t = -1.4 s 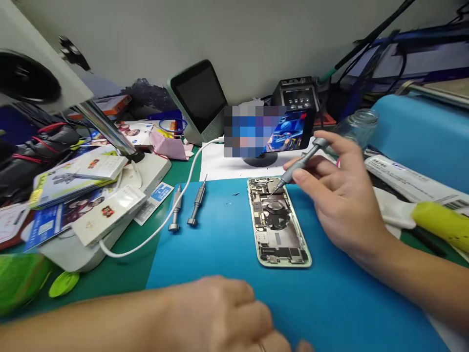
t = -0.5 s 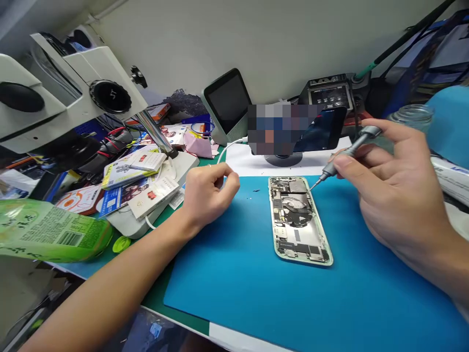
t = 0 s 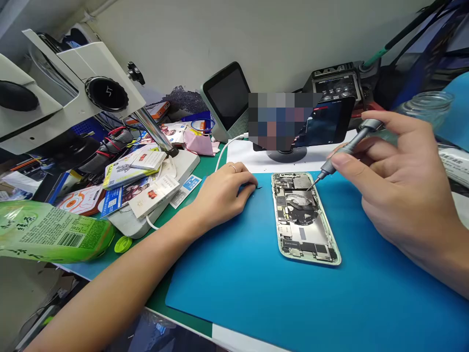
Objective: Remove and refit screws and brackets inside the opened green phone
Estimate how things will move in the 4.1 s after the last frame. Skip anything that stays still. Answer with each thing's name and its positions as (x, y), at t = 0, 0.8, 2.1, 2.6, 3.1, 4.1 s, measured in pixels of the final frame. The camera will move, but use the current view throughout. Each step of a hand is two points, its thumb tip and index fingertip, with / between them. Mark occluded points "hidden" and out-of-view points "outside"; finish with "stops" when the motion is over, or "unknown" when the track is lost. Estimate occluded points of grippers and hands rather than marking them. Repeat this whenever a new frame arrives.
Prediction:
grey precision screwdriver: (344, 153) (337, 157) (382, 174) hidden hidden hidden
small metal bracket: (259, 188) hidden (291, 209) (289, 207) (288, 211) (282, 214)
left hand: (254, 185)/(257, 188) (263, 186)/(262, 190) (284, 211)/(291, 208) (283, 209)/(287, 206) (282, 211)/(290, 208) (278, 226)/(265, 231)
right hand: (326, 158)/(359, 114) (327, 162)/(350, 119) (348, 186)/(349, 161) (303, 212)/(311, 226) (299, 216)/(297, 219) (318, 229)/(300, 237)

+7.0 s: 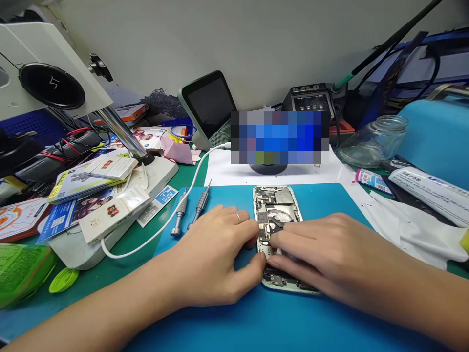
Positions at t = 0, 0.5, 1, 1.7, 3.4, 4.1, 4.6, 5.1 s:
grey precision screwdriver: hidden hidden (295, 252) (294, 251) hidden (325, 184) (274, 207) (267, 214)
left hand: (262, 254)/(248, 254) (261, 253)/(247, 254) (261, 252)/(247, 254) (260, 253)/(246, 253) (216, 203)/(216, 221) (219, 191)/(219, 197) (215, 188)/(223, 190) (220, 190)/(228, 193)
right hand: (275, 255)/(295, 260) (277, 251)/(280, 254) stops

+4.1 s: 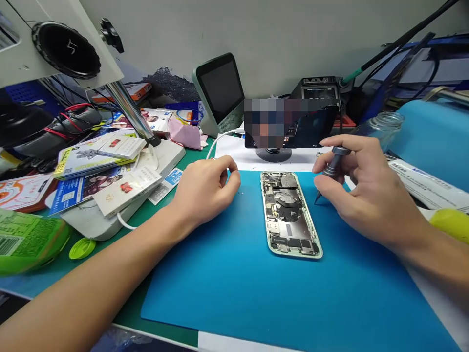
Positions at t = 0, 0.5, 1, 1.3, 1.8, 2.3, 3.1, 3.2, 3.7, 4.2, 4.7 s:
grey precision screwdriver: (331, 170) (285, 189) (278, 195) (281, 195) (314, 180) (316, 182) (315, 181) (315, 180) (314, 182) stops
left hand: (233, 174)/(232, 180) (227, 171)/(234, 174) (233, 173)/(239, 177) (233, 174)/(242, 176) (258, 195)/(266, 186) (265, 199)/(268, 197) (264, 199)/(265, 200) (263, 200)/(264, 200) (261, 199)/(262, 203) stops
right hand: (314, 179)/(321, 147) (280, 199)/(293, 190) (275, 203)/(283, 194) (277, 202)/(286, 193) (310, 175)/(322, 168) (311, 173)/(321, 167) (309, 173)/(316, 167) (307, 173)/(315, 166) (305, 176)/(315, 171) stops

